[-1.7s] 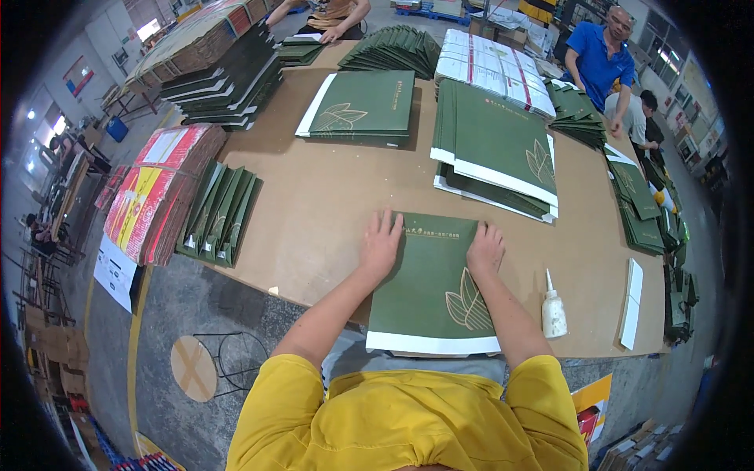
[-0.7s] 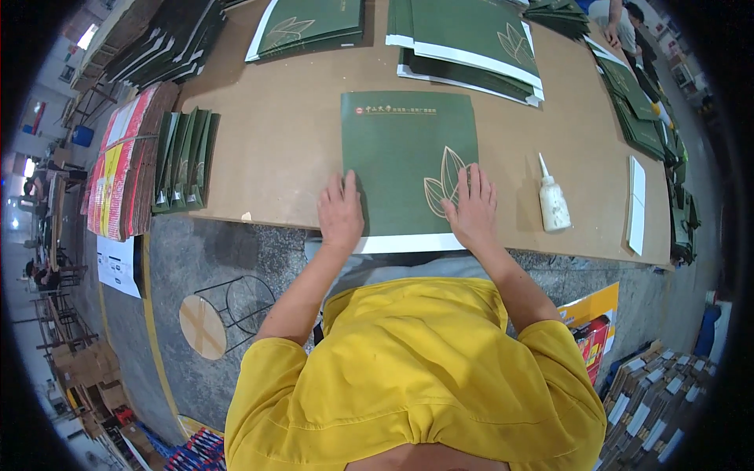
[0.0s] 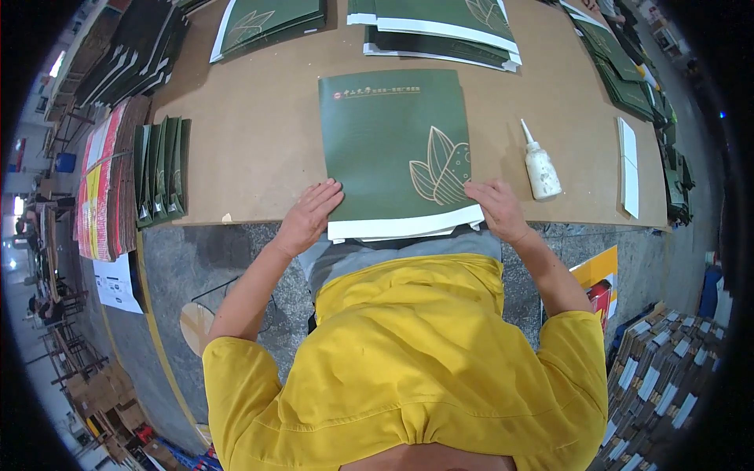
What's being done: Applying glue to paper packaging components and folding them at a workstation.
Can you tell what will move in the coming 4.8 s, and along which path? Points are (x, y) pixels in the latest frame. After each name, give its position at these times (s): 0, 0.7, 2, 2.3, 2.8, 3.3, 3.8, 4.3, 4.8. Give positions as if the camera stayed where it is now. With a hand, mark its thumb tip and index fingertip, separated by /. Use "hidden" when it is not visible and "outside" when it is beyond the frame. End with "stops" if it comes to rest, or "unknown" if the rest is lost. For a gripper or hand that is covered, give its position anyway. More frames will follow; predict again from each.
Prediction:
green paper bag with gold leaf print: (397, 155) (398, 154) (394, 138) (392, 137) (390, 143) (397, 138) (389, 133) stops
left hand: (325, 214)/(342, 193) (325, 208)/(335, 196) (322, 194)/(324, 187) (320, 185)/(324, 170) (335, 183)/(334, 172) (383, 195)/(391, 176) (442, 183)/(443, 179) (454, 185)/(454, 175) (442, 191)/(449, 172)
right hand: (480, 205)/(468, 189) (483, 197)/(469, 190) (346, 199)/(345, 194) (340, 193)/(341, 184) (370, 216)/(365, 211) (471, 183)/(463, 189) (460, 185)/(464, 172) (469, 181)/(479, 168) (461, 152)/(451, 138)

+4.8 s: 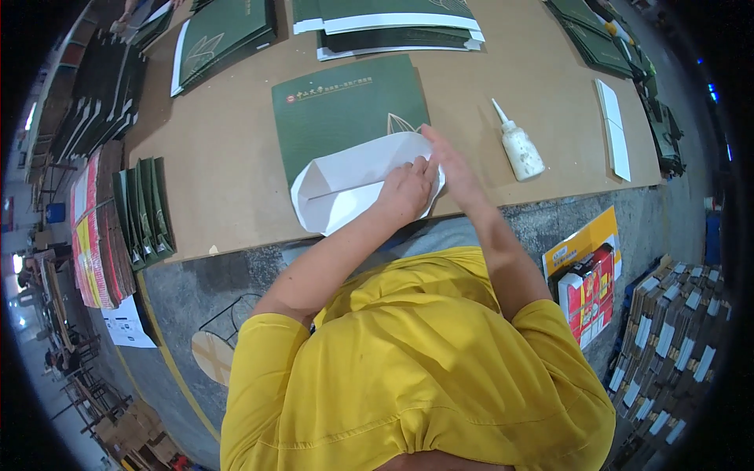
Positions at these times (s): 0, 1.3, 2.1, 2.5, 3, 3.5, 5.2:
left hand: (422, 186)/(428, 165) (302, 190)/(302, 166) (346, 185)/(350, 173) (342, 221)/(343, 194) (327, 237)/(336, 206) (327, 236)/(334, 206) (310, 183)/(307, 174)
right hand: (434, 146)/(423, 131) (424, 154)/(414, 140) (396, 170)/(381, 157) (418, 207)/(407, 176) (436, 222)/(414, 187) (434, 212)/(425, 194) (524, 159)/(541, 140)

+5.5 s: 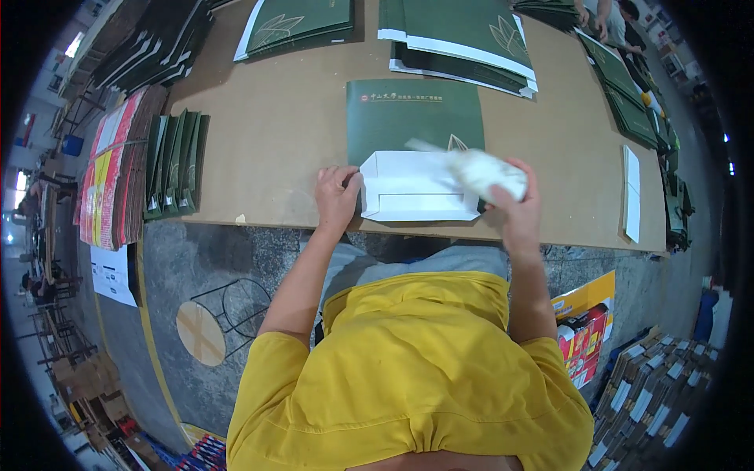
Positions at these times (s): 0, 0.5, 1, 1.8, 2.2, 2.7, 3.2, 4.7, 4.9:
white glue bottle with nozzle: (483, 173) (399, 179) (414, 180) (515, 201) (438, 201) (405, 207) (430, 220) (504, 233) (548, 211)
left hand: (357, 176)/(355, 173) (363, 176)/(361, 173) (366, 175)/(363, 173) (351, 178)/(347, 170) (361, 211)/(363, 188) (361, 212)/(364, 189) (359, 211)/(363, 187) (350, 210)/(353, 187) (347, 206)/(350, 185)
right hand: (506, 182)/(507, 162) (407, 198)/(403, 170) (423, 196)/(427, 167) (513, 211)/(533, 188) (442, 211)/(454, 174) (408, 214)/(411, 183) (431, 228)/(436, 199) (507, 237)/(522, 214) (554, 216)/(568, 199)

